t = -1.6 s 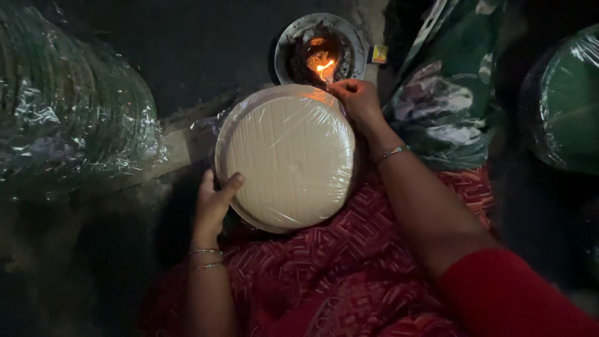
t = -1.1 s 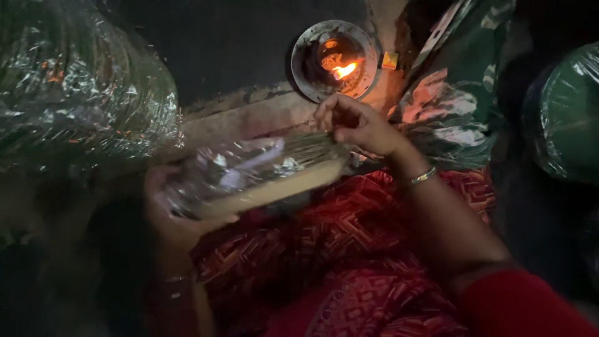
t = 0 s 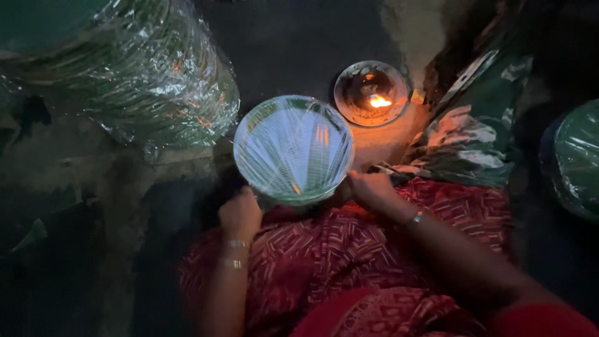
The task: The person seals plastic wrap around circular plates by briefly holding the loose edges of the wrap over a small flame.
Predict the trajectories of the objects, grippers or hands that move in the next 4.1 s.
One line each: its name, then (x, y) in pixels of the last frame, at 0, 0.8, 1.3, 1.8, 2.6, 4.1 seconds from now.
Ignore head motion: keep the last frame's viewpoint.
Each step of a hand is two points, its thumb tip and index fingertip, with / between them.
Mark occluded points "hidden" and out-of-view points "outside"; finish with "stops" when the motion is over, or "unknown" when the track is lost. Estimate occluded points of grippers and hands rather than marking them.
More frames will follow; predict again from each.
plastic-wrapped pack of green plates: (294, 150) (300, 157) (317, 167) (311, 170) (326, 166) outside
left hand: (251, 200)/(247, 201) (223, 131)/(223, 124) (261, 120)/(261, 124) (244, 112)/(250, 118) (251, 125)/(252, 126) (506, 201)/(530, 144)
right hand: (355, 189)/(355, 179) (363, 126)/(359, 131) (372, 119)/(372, 117) (364, 136)/(371, 126) (360, 113)/(359, 118) (537, 204)/(563, 185)

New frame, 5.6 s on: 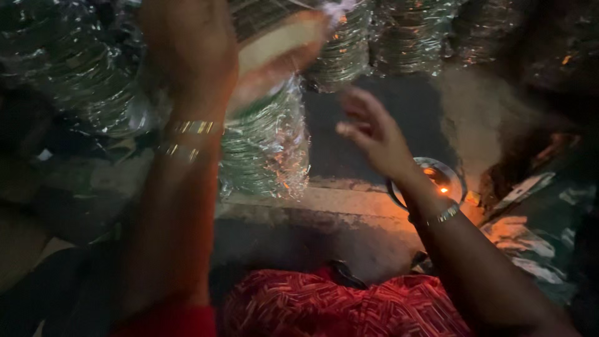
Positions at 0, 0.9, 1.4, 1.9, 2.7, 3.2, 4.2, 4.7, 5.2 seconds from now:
plastic-wrapped pack of green plates: (267, 37) (321, 191) (325, 199) (334, 190) (346, 224) (344, 219) (362, 229) (369, 233) (360, 226)
left hand: outside (259, 235)/(263, 233) (297, 215)/(291, 221) (303, 217)/(302, 227) (262, 187)/(257, 190) (295, 171)/(299, 166) (325, 167)/(327, 173) (374, 185)/(370, 185) (311, 209)/(305, 208)
right hand: (340, 129)/(348, 93) (382, 252)/(384, 249) (349, 237)/(347, 240) (380, 221)/(380, 229) (423, 202)/(419, 195) (398, 200)/(393, 203) (415, 201)/(424, 194) (376, 199)/(371, 198) (423, 194)/(417, 194)

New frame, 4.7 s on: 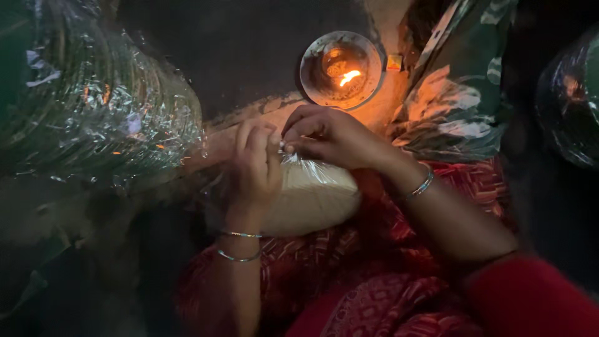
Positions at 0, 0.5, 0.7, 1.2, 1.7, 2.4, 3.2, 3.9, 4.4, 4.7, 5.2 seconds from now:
plastic-wrapped pack of green plates: (295, 192) (305, 155) (303, 154) (281, 166) (268, 131) (274, 127) (297, 163) (303, 159) (293, 181) (295, 184) (309, 153)
left hand: (276, 133)/(274, 131) (245, 166)/(244, 161) (257, 168)/(244, 156) (236, 185)/(203, 151) (252, 185)/(211, 158) (246, 191)/(246, 192) (222, 134)/(215, 127) (233, 125)/(234, 131) (245, 129)/(248, 128) (249, 113)/(253, 113) (262, 173)/(251, 163)
right hand: (287, 147)/(283, 146) (357, 86)/(351, 88) (356, 87)/(352, 89) (339, 122)/(340, 106) (332, 137)/(330, 118) (336, 134)/(340, 131) (342, 103)/(339, 104) (345, 92)/(359, 91) (307, 142)/(300, 135) (291, 140)/(290, 136) (354, 88)/(349, 89)

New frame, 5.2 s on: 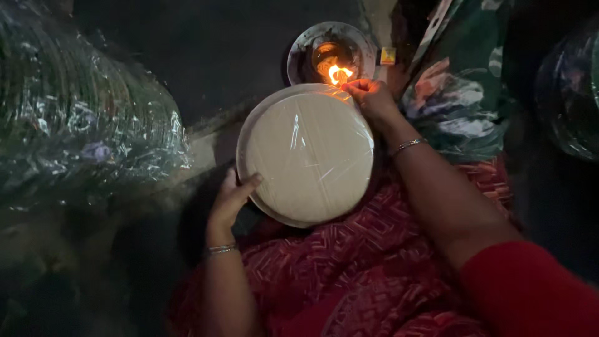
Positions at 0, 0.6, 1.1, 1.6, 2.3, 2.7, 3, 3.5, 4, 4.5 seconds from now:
plastic-wrapped pack of green plates: (305, 155) (320, 167) outside outside hidden hidden hidden hidden hidden hidden
plastic-wrapped pack of green plates: outside outside outside outside outside (1, 79) (15, 84) (244, 195) (273, 132) (277, 133)
left hand: (258, 177)/(247, 168) (270, 179)/(236, 130) (502, 85)/(528, 8) (595, 118)/(587, 67) (198, 90)/(76, 72) (67, 110)/(37, 90) outside (32, 184)/(42, 173) (243, 215)/(244, 212) (229, 164)/(210, 167)
right hand: (346, 88)/(342, 90) (365, 141)/(353, 126) (590, 118)/outside (590, 116)/outside (466, 103)/(472, 74) (257, 165)/(232, 154) (243, 124)/(219, 82) (311, 101)/(297, 98) (358, 164)/(362, 159) (332, 127)/(353, 99)

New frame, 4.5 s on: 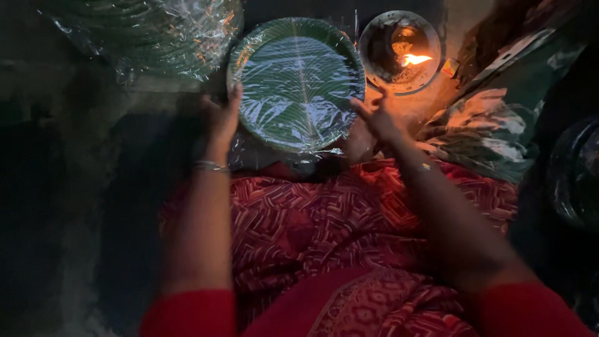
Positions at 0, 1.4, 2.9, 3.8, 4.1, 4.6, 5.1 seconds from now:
plastic-wrapped pack of green plates: (297, 86) outside (338, 134) (346, 135) (357, 122) (347, 125) (320, 102)
left hand: (241, 90)/(216, 87) (245, 44)/(240, 44) (291, 62)/(290, 65) (262, 48)/(266, 54) (264, 99)/(279, 114) (290, 118)/(281, 109) (301, 166)/(281, 119)
right hand: (352, 103)/(381, 88) (414, 81)/(409, 74) (400, 85)/(409, 83) (317, 82)/(325, 80) (414, 69)/(411, 76) (405, 79)/(401, 84) (385, 108)/(388, 71)

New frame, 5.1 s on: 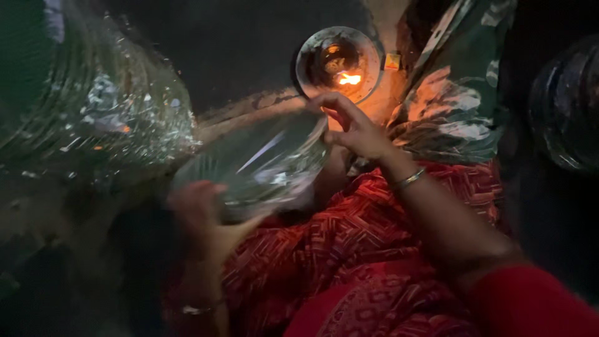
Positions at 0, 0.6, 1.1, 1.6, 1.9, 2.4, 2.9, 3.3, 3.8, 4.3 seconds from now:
plastic-wrapped pack of green plates: (255, 164) (276, 141) (310, 220) (296, 170) (301, 161) (296, 162) (298, 193) (308, 168) (300, 151) (344, 163)
left hand: (272, 216)/(236, 182) (259, 208)/(259, 211) (184, 211)/(183, 203) (205, 139)/(207, 138) (230, 125)/(231, 129) (219, 123)/(223, 128) (274, 130)/(272, 128) (216, 143)/(226, 143) (249, 157)/(231, 149) (326, 192)/(287, 131)
right hand: (326, 139)/(317, 105) (346, 165)/(340, 162) (387, 123)/(384, 107) (346, 110)/(345, 109) (350, 101)/(347, 99) (344, 101)/(354, 92) (287, 140)/(284, 139) (333, 97)/(331, 106) (350, 86)/(351, 92) (401, 200)/(390, 137)

